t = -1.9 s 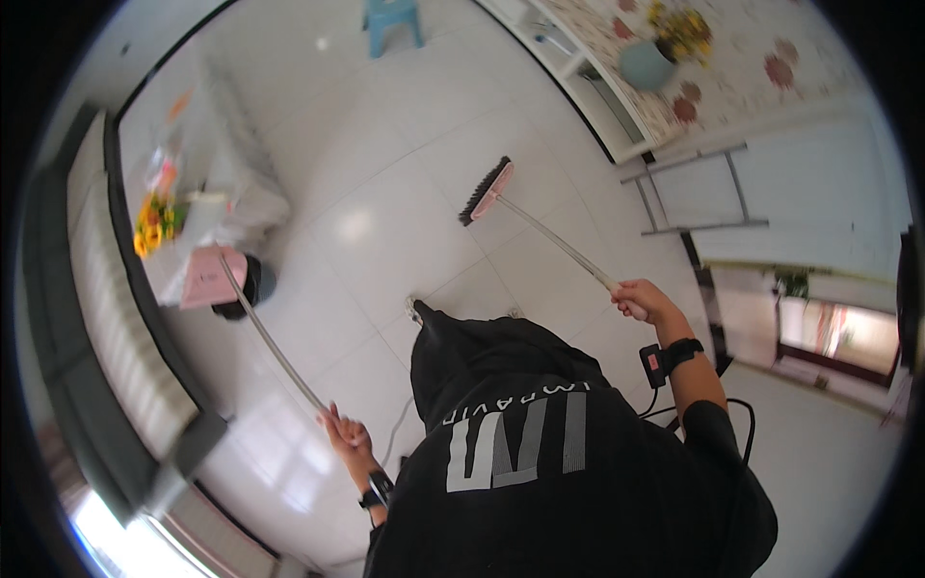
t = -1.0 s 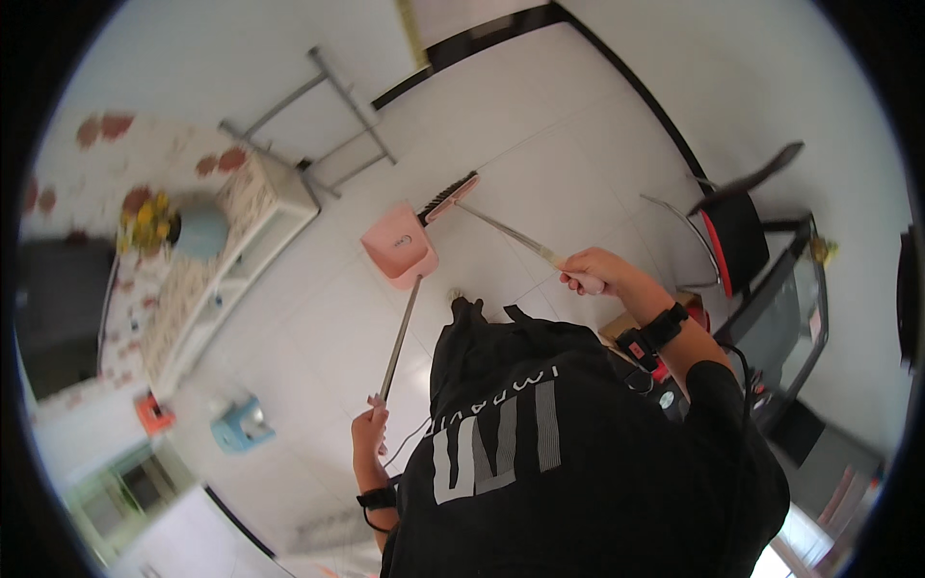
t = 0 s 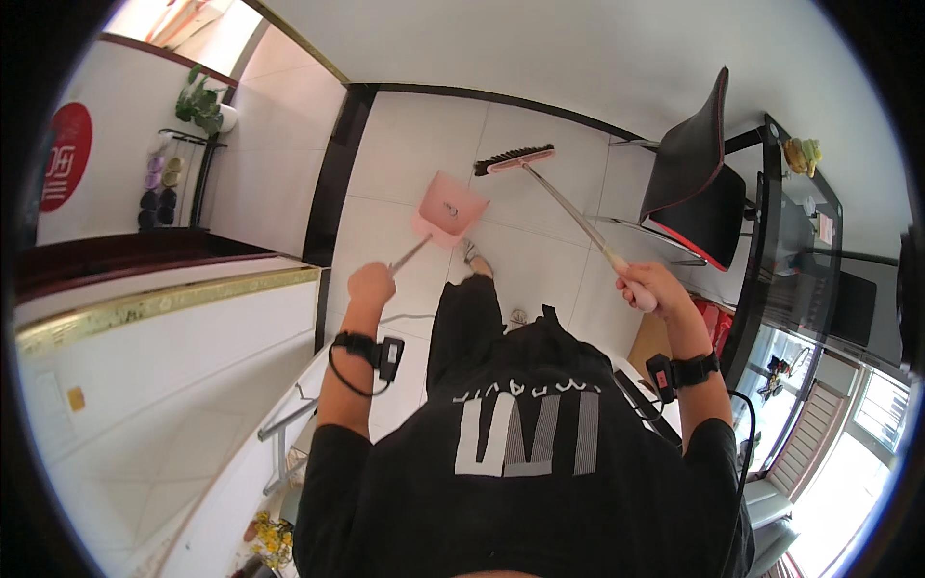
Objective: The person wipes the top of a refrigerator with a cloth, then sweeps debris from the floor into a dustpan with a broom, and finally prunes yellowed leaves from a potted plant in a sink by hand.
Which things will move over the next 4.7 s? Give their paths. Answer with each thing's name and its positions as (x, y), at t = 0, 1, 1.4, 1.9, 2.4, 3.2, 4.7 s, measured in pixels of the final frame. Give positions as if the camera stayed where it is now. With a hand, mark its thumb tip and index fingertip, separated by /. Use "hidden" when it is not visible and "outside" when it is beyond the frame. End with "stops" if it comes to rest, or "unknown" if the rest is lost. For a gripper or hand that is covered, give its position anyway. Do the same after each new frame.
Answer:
pink broom with black bristles: (538, 178) (522, 32) (505, 7) (497, 29) (497, 29) (497, 29) hidden
pink long-handled dustpan: (449, 210) (486, 122) (487, 121) (487, 121) (487, 121) (487, 121) hidden
left hand: (390, 273)/(382, 279) (438, 56)/(435, 57) (452, 32)/(454, 21) (436, 108)/(424, 92) (439, 186)/(419, 178) (469, 379)/(459, 383) outside
right hand: (622, 268)/(621, 279) (565, 29)/(561, 41) outside outside/(531, 5) (493, 7)/(514, 7) (404, 105)/(404, 104) (364, 542)/(366, 538)

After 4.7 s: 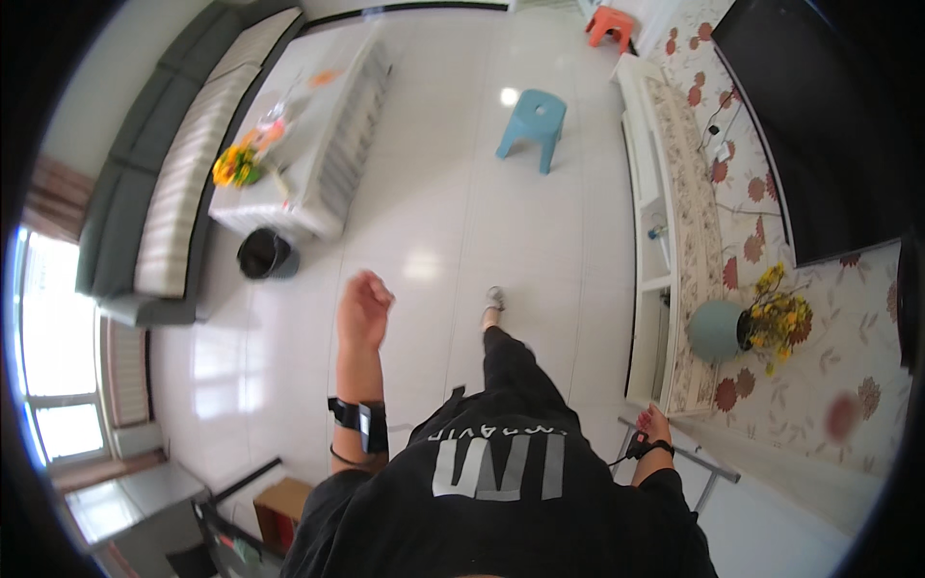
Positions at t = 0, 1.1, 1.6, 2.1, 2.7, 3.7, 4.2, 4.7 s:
left hand: (361, 275)/(371, 277) outside outside outside outside outside outside outside
right hand: (654, 400)/(649, 406) (615, 123)/(612, 126) outside outside outside outside stops

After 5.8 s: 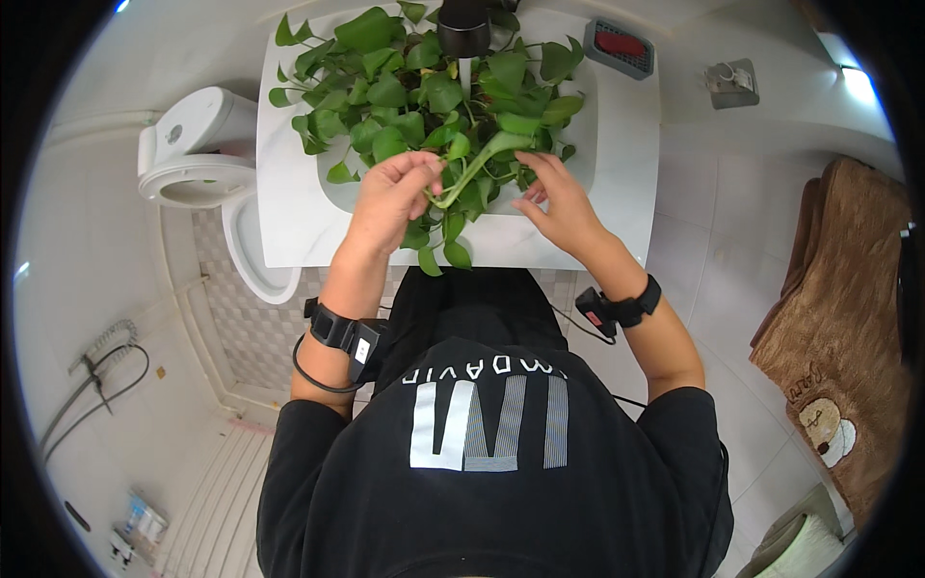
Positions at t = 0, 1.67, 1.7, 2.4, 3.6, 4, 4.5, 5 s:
left hand: (433, 165)/(441, 165) (410, 129)/(401, 128) (410, 131)/(401, 131) (408, 128)/(400, 139) (405, 129)/(408, 128) (405, 137)/(409, 135) (407, 138)/(399, 128) (409, 127)/(408, 124)
right hand: (520, 202)/(523, 161) (454, 172)/(451, 156) (455, 170)/(452, 157) (506, 184)/(506, 167) (594, 83)/(594, 73) (603, 116)/(599, 106) (584, 101)/(592, 85) (553, 92)/(561, 73)

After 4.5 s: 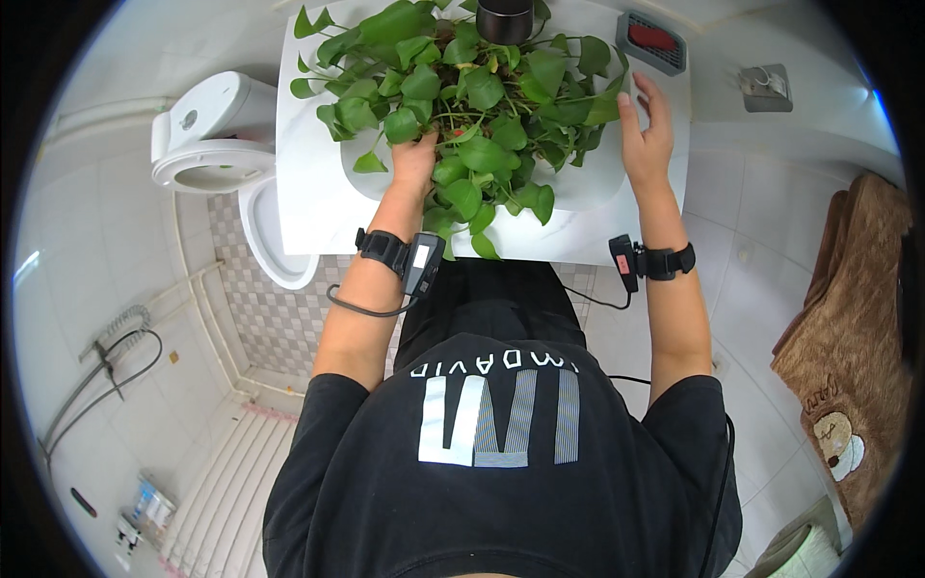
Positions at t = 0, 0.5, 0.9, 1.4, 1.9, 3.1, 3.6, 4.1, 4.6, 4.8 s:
potted green pothos plant: (460, 98) (458, 92) (453, 102) (445, 109) (435, 107) (443, 105) (455, 99) stops
left hand: (436, 125)/(428, 114) (439, 114)/(437, 110) (438, 123)/(436, 119) (410, 106)/(412, 103) (412, 114)/(413, 112) (415, 127)/(415, 126) (424, 90)/(421, 77) (473, 110)/(459, 29) (479, 122)/(467, 78) (478, 123)/(466, 81)
right hand: (621, 97)/(629, 81) (592, 86)/(599, 66) (589, 109)/(595, 85) (572, 130)/(570, 112) (519, 67)/(513, 52) (512, 122)/(511, 118) (500, 144)/(498, 142) (548, 89)/(539, 83) (518, 32)/(512, 25) (494, 50)/(485, 35)

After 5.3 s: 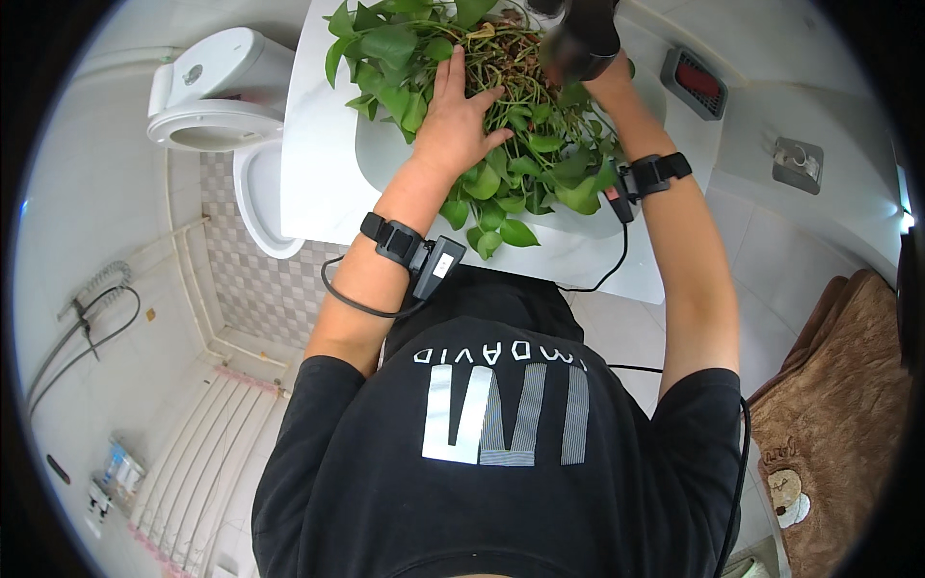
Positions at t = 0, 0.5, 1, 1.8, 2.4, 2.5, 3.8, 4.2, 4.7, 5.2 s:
small yellowed leaf: (486, 29) (486, 29) (486, 29) (486, 29) (486, 29) (486, 29) (553, 25) hidden hidden hidden
right hand: (552, 48)/(556, 44) (533, 65)/(542, 58) (523, 71)/(535, 67) (570, 34)/(562, 34) (522, 47)/(523, 37) (525, 54)/(527, 47) (574, 14)/(561, 16) (513, 19)/(504, 5) (520, 16)/(535, 22) (542, 28)/(548, 24)

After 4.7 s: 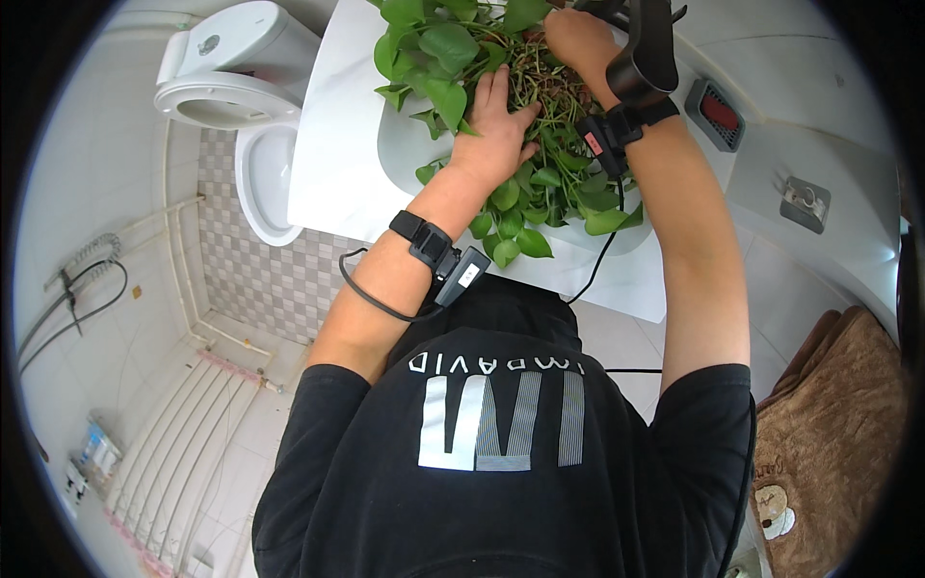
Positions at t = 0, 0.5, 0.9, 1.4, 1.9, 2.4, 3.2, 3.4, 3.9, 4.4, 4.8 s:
right hand: (554, 27)/(568, 34) (574, 42)/(580, 38) (549, 27)/(563, 37) (545, 34)/(550, 32) (574, 53)/(573, 50) (567, 40)/(582, 43) (609, 46)/(606, 43) (608, 50)/(618, 45) (629, 77)/(627, 86) (551, 39)/(571, 31) (585, 30)/(587, 30)

